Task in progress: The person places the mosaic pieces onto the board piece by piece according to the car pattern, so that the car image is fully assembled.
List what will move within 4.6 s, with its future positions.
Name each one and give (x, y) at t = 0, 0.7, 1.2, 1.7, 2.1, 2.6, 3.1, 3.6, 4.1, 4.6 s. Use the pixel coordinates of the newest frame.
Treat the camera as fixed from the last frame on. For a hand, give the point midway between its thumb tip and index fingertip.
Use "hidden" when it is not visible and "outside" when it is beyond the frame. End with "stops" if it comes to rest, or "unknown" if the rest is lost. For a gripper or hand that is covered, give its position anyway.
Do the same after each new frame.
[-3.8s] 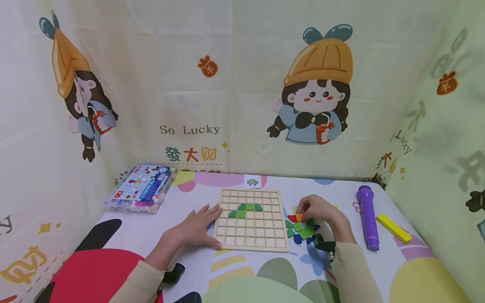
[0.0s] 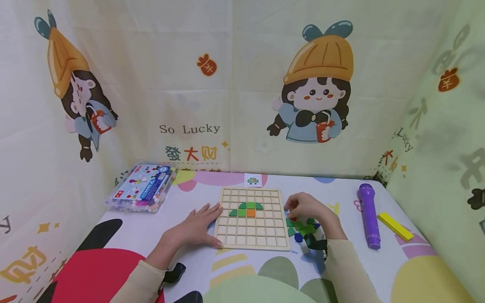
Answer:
red quarter-circle tile: (293, 219) (292, 216) (290, 213) (288, 212) (278, 205) (262, 210) (260, 214) stops
right hand: (288, 215) (291, 217) (293, 212) (289, 214) (281, 207) (263, 212) (262, 215) (260, 216) (275, 213) (289, 222)

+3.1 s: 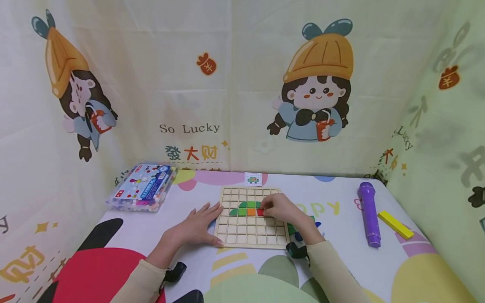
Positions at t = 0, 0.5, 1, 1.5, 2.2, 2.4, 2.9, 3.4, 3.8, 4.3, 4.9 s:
dark green quarter-circle tile: (290, 223) (290, 223) (290, 223) (290, 223) (289, 221) (289, 221) (288, 220) (287, 212) (271, 209) (267, 213) (267, 213)
right hand: (262, 214) (260, 215) (275, 212) (290, 221) (289, 223) (289, 223) (290, 221) (289, 213) (271, 209) (269, 214) (268, 215)

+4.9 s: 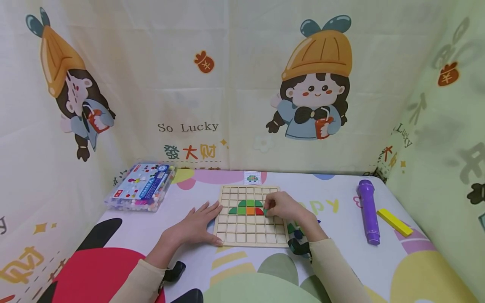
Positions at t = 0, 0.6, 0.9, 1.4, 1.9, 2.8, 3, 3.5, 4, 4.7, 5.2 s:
dark green quarter-circle tile: (290, 228) (290, 228) (290, 228) (290, 228) (290, 228) (290, 227) (290, 226) (280, 221) (258, 216) (233, 219) (231, 218)
right hand: (267, 214) (268, 212) (268, 212) (279, 213) (294, 225) (292, 228) (292, 227) (282, 223) (258, 217) (232, 220) (230, 222)

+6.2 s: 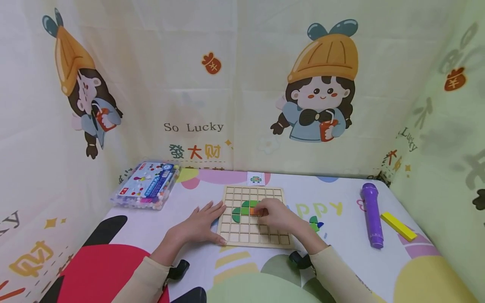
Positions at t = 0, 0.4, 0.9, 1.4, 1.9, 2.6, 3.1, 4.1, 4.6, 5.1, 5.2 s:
light green square tile: hidden hidden (304, 227) (303, 228) (303, 229) (281, 220) (254, 220) (244, 218) stops
right hand: (255, 220) (279, 222) (301, 228) (304, 232) (305, 231) (280, 219) (253, 220) (245, 221) (255, 222) (285, 224) (289, 225)

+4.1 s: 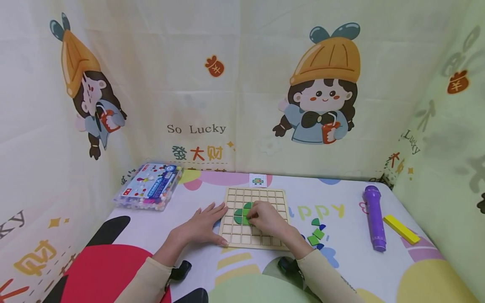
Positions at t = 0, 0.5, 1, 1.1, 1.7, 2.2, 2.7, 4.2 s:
light green square tile: (313, 240) (313, 240) (313, 240) (313, 240) (314, 240) (313, 240) (293, 224) (255, 221)
right hand: (247, 223) (257, 224) (287, 226) (291, 227) (314, 245) (314, 241) (295, 225) (257, 224)

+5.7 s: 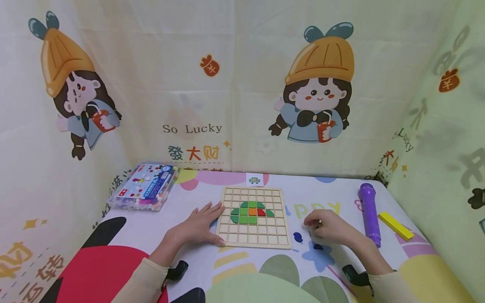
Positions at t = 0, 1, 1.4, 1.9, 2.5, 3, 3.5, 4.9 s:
light green square tile: hidden (315, 231) (302, 221) (277, 217) (262, 220) stops
dark green quarter-circle tile: (311, 220) (311, 220) (311, 220) (311, 220) (311, 220) (311, 220) hidden (293, 216)
right hand: (310, 231) (314, 235) (304, 222) (279, 219) (263, 220) (268, 224) (297, 215) (297, 219)

